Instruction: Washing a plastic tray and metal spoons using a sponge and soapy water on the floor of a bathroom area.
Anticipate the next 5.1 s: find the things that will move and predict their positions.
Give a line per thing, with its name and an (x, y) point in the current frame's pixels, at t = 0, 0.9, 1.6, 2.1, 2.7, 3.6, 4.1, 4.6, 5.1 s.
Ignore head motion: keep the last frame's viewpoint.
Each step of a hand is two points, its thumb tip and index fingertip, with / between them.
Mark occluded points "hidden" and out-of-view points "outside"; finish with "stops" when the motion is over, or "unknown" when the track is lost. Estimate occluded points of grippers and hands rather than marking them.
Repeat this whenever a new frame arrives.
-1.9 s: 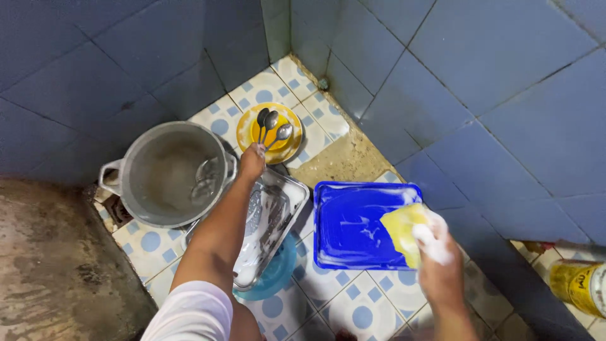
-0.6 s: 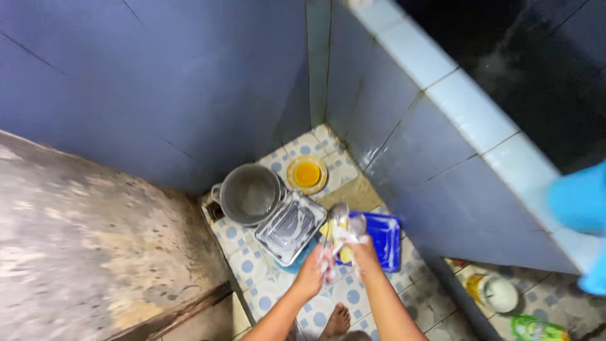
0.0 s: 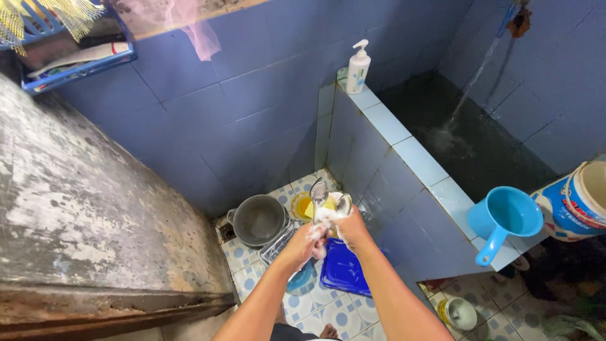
yellow soapy sponge: (328, 207) (332, 198) (328, 184) (328, 182) (345, 163) (324, 136) (327, 123) (320, 128) (310, 114)
bunch of metal spoons: (319, 201) (311, 200) (300, 186) (303, 187) (307, 184) (316, 188) (301, 169) (300, 166) (294, 155)
left hand: (323, 227)/(327, 237) (312, 216)/(321, 220) (307, 198)/(311, 204) (307, 199)/(312, 200) (308, 197)/(313, 196) (316, 208)/(322, 211) (295, 176)/(307, 186) (300, 177)/(314, 179) (301, 165)/(308, 167)
right hand: (322, 214)/(322, 204) (329, 203)/(330, 187) (317, 188)/(326, 176) (320, 186)/(323, 173) (344, 166)/(352, 155) (330, 143)/(316, 128) (324, 138)/(321, 121) (324, 135)/(320, 119) (308, 132)/(306, 104)

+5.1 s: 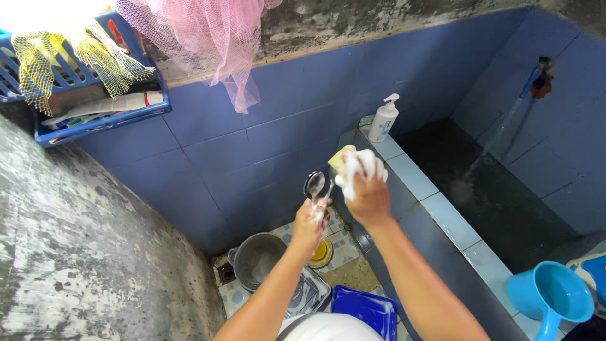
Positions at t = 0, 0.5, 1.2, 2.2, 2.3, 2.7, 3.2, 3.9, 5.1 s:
yellow soapy sponge: (347, 163) (350, 164) (350, 174) (356, 180) (354, 177) (365, 184) (354, 197) (344, 205) (333, 230)
bunch of metal spoons: (318, 190) (321, 193) (323, 194) (325, 203) (327, 198) (331, 205) (330, 225) (324, 226) (307, 206)
left hand: (324, 201)/(329, 203) (330, 201)/(333, 202) (332, 203)/(336, 201) (333, 212)/(339, 216) (333, 209)/(339, 213) (336, 220)/(342, 221) (335, 236)/(338, 239) (328, 233)/(339, 236) (315, 215)/(317, 214)
right hand: (341, 178)/(346, 154) (342, 175)/(336, 166) (346, 183)/(350, 162) (342, 188)/(362, 158) (344, 191)/(360, 159) (365, 189)/(365, 174) (346, 196)/(347, 183) (339, 207)/(336, 200) (329, 238)/(329, 232)

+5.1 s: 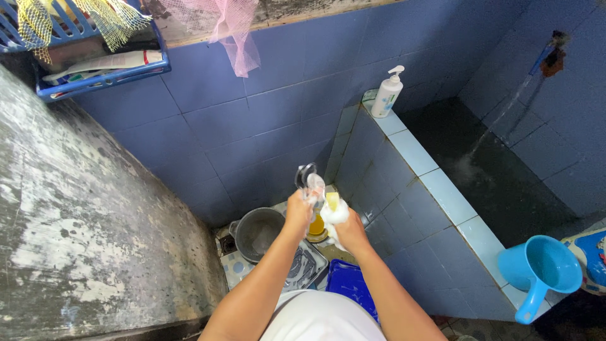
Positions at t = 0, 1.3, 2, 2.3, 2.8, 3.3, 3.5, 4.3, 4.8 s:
yellow soapy sponge: (333, 207) (343, 198) (361, 192) (349, 192) (359, 191) (357, 194) (348, 197) (342, 213) (340, 218)
bunch of metal spoons: (309, 184) (322, 200) (327, 202) (327, 205) (334, 208) (332, 204) (327, 201) (324, 189) (306, 181)
left hand: (316, 193)/(318, 192) (328, 210)/(330, 209) (326, 218)/(331, 216) (328, 216)/(332, 215) (335, 220)/(338, 219) (331, 215)/(335, 216) (329, 212)/(330, 216) (330, 194)/(333, 190) (312, 181)/(317, 184)
right hand: (329, 214)/(329, 209) (335, 204)/(345, 179) (361, 189)/(362, 179) (339, 194)/(337, 187) (347, 188)/(349, 183) (367, 180)/(349, 176) (343, 193)/(339, 185) (333, 204)/(331, 198) (327, 213)/(325, 214)

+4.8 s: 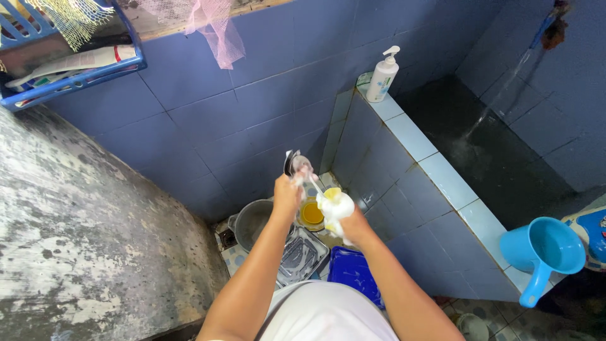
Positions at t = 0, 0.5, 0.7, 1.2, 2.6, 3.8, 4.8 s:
yellow soapy sponge: (335, 207) (344, 198) (352, 174) (348, 166) (342, 178) (353, 182) (330, 206)
bunch of metal spoons: (298, 170) (308, 172) (316, 174) (322, 189) (316, 186) (325, 192) (298, 188)
left hand: (304, 170)/(310, 173) (313, 181)/(317, 181) (316, 190)/(319, 182) (321, 199)/(327, 197) (320, 196)/(326, 193) (327, 205)/(334, 203) (303, 178)/(323, 181)
right hand: (322, 203)/(320, 203) (346, 191)/(336, 188) (348, 174)/(355, 152) (344, 172)/(342, 163) (333, 189)/(333, 171) (341, 182)/(341, 175) (318, 214)/(324, 200)

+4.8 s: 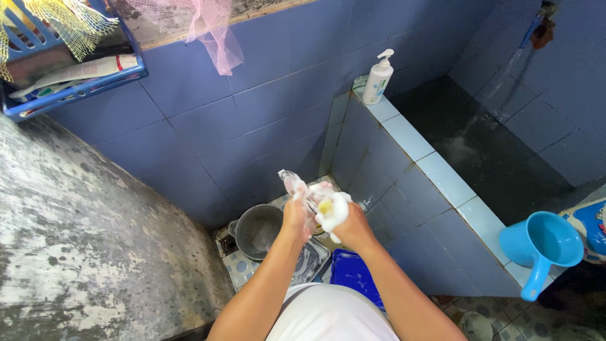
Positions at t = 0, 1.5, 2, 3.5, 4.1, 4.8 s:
yellow soapy sponge: (330, 209) (344, 206) (351, 179) (342, 171) (380, 164) (373, 173)
bunch of metal spoons: (298, 192) (303, 184) (318, 187) (313, 184) (326, 187) (327, 189)
left hand: (303, 183)/(323, 185) (313, 192)/(318, 190) (323, 196)/(326, 196) (321, 195)/(324, 195) (329, 197)/(330, 196) (333, 199)/(333, 198)
right hand: (319, 217)/(324, 203) (331, 211)/(334, 201) (338, 182)/(341, 174) (338, 184)/(342, 157) (379, 166)/(380, 153) (371, 166)/(370, 156)

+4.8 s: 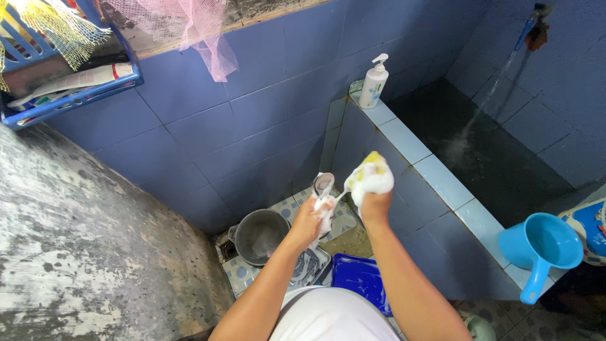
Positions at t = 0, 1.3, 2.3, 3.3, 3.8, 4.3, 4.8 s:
yellow soapy sponge: (370, 175) (335, 200) (344, 172) (365, 180) (360, 183) (350, 189) (341, 195)
bunch of metal spoons: (326, 191) (300, 179) (313, 186) (327, 205) (330, 211) (319, 208) (320, 207)
left hand: (331, 201)/(332, 200) (306, 182)/(302, 185) (316, 199)/(323, 190) (325, 213)/(335, 214) (339, 214)/(342, 216) (333, 209)/(329, 221) (333, 216)/(331, 220)
right hand: (368, 168)/(367, 158) (323, 207)/(325, 198) (337, 180)/(344, 152) (355, 184)/(357, 168) (351, 192)/(351, 174) (345, 199)/(340, 183) (333, 210)/(337, 187)

